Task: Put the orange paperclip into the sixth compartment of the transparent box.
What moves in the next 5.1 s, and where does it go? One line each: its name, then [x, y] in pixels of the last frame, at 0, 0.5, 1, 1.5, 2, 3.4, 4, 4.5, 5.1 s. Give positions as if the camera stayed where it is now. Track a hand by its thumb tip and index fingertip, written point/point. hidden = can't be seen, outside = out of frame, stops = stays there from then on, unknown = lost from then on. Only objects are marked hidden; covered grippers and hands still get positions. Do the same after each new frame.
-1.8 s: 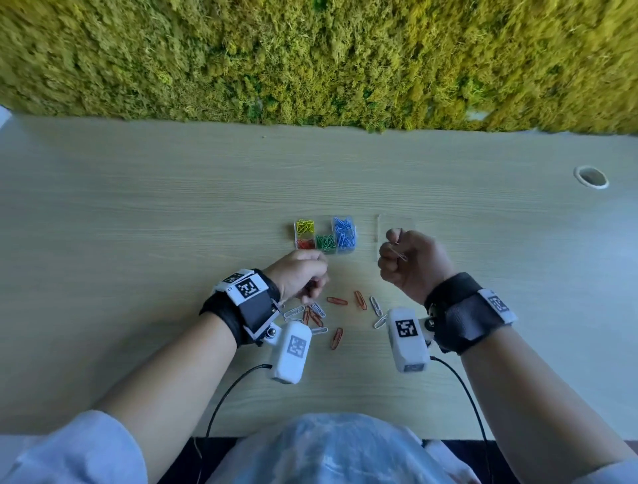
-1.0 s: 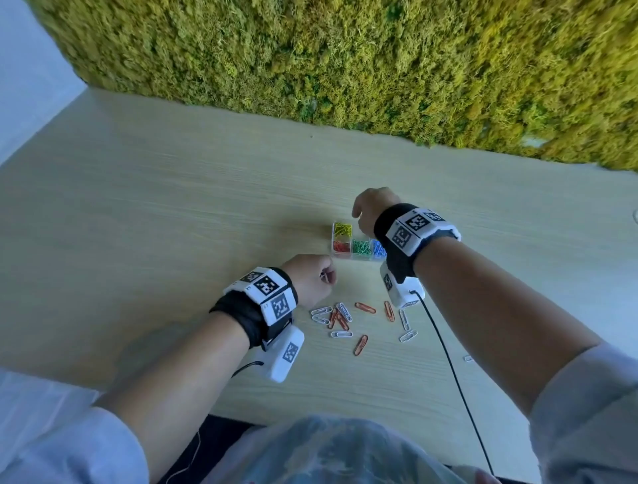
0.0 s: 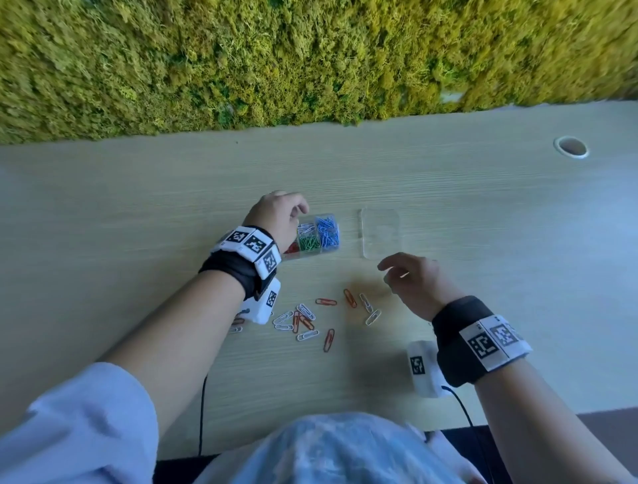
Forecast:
white paperclip: [365, 301] [373, 301] [382, 301] hidden hidden [462, 295] [424, 297] [389, 300] hidden
left hand: [292, 216]/[306, 211] [279, 286]/[281, 292] [310, 308]/[309, 312] [305, 307]/[313, 301] [302, 309]/[310, 300] [304, 297]/[299, 300] [272, 289]/[276, 284] [267, 295]/[260, 307] [262, 310]/[263, 311]
right hand: [392, 273]/[377, 271] [360, 288]/[355, 289] [372, 284]/[367, 287] [371, 320]/[365, 316] [369, 311]/[369, 313] [457, 284]/[461, 281] [428, 315]/[436, 316] [392, 304]/[390, 290] [307, 335]/[307, 331]

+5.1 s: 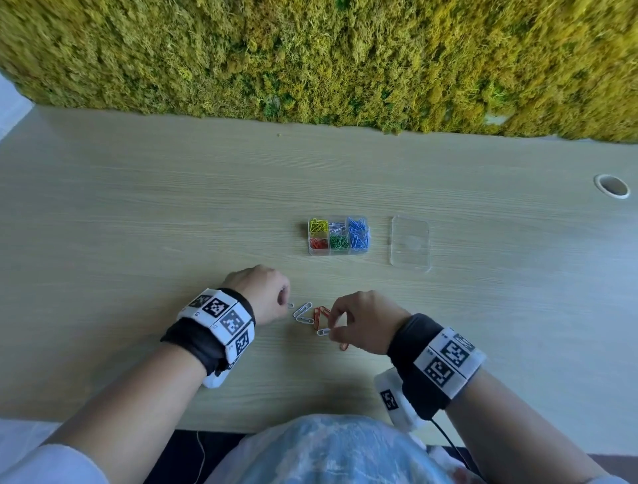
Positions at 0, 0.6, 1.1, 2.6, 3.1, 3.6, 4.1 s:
white paperclip: [289, 305] [297, 255] hidden hidden hidden hidden hidden
left hand: [287, 299]/[287, 301] [303, 271]/[308, 266] [308, 242]/[318, 245] [290, 239]/[301, 232] [262, 282]/[268, 280] [257, 316]/[260, 306] [256, 321]/[253, 314]
right hand: [329, 331]/[328, 327] [363, 254]/[364, 263] [347, 212]/[325, 210] [356, 240]/[345, 221] [327, 258]/[310, 256] [307, 302]/[288, 303] [302, 292]/[298, 300]

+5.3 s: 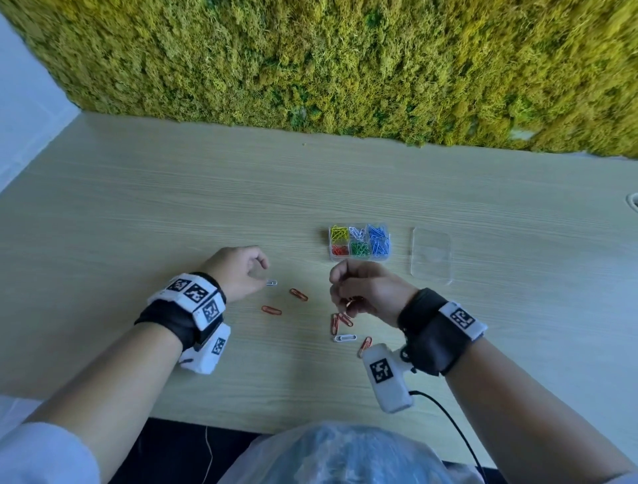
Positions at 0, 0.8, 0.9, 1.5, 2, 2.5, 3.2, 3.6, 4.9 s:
white paperclip: [345, 337] [355, 302] [356, 297] hidden hidden hidden hidden hidden hidden
white paperclip: [270, 283] [266, 260] [264, 252] hidden hidden hidden hidden hidden hidden
orange paperclip: [389, 311] [389, 311] [389, 311] [389, 311] [389, 311] [389, 311] hidden hidden [368, 312]
left hand: [264, 278]/[265, 271] [268, 267]/[263, 261] [268, 268]/[264, 257] [311, 293]/[315, 297] [322, 253]/[332, 258] [358, 221]/[370, 216] [296, 282]/[298, 287] [299, 296]/[305, 293] [279, 294]/[281, 296]
right hand: [338, 296]/[333, 285] [345, 324]/[349, 327] [355, 312]/[357, 311] [369, 233]/[362, 241] [371, 223]/[361, 214] [417, 265]/[407, 260] [388, 295]/[384, 295] [387, 303]/[379, 306] [368, 300]/[370, 297]

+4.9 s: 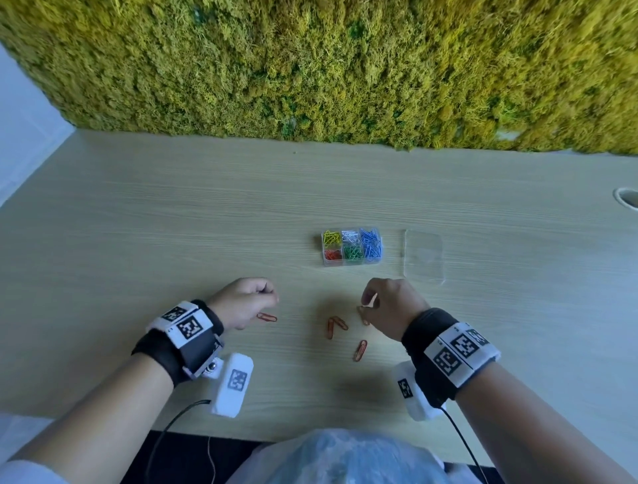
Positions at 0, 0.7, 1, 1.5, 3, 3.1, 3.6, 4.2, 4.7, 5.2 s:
orange paperclip: [266, 317] [279, 318] [286, 318] hidden hidden hidden hidden hidden hidden hidden
left hand: [273, 301]/[275, 302] [278, 321]/[273, 317] [297, 308]/[298, 301] [334, 324]/[324, 319] [331, 319]/[332, 316] [342, 321]/[341, 320] [426, 363]/[408, 347] [387, 324]/[393, 321] [336, 245]/[344, 247] [320, 250]/[331, 239]
right hand: [362, 302]/[364, 299] [357, 312]/[364, 316] [371, 304]/[361, 293] [358, 345]/[352, 344] [354, 325]/[361, 322] [358, 321]/[367, 322] [434, 311]/[448, 322] [419, 306]/[411, 313] [395, 312]/[381, 319] [380, 287]/[365, 286]

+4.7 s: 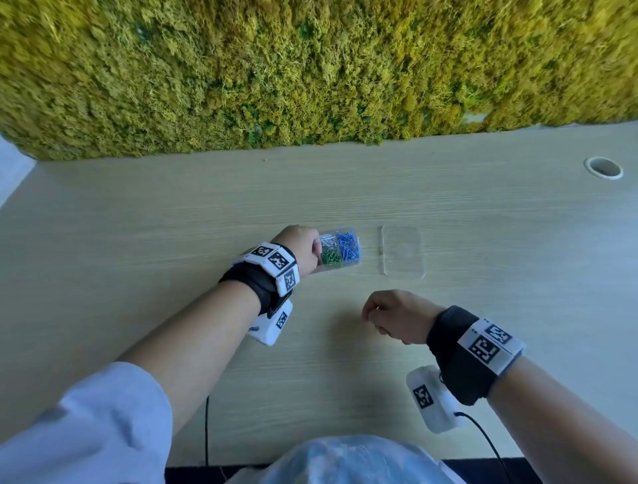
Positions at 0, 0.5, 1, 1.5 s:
left hand: [311, 251]/[320, 252] [296, 260]/[306, 246] [271, 292]/[282, 264] [283, 283]/[284, 260]
right hand: [376, 313]/[364, 322] [359, 289]/[345, 290] [317, 248]/[308, 241] [334, 257]/[318, 255]

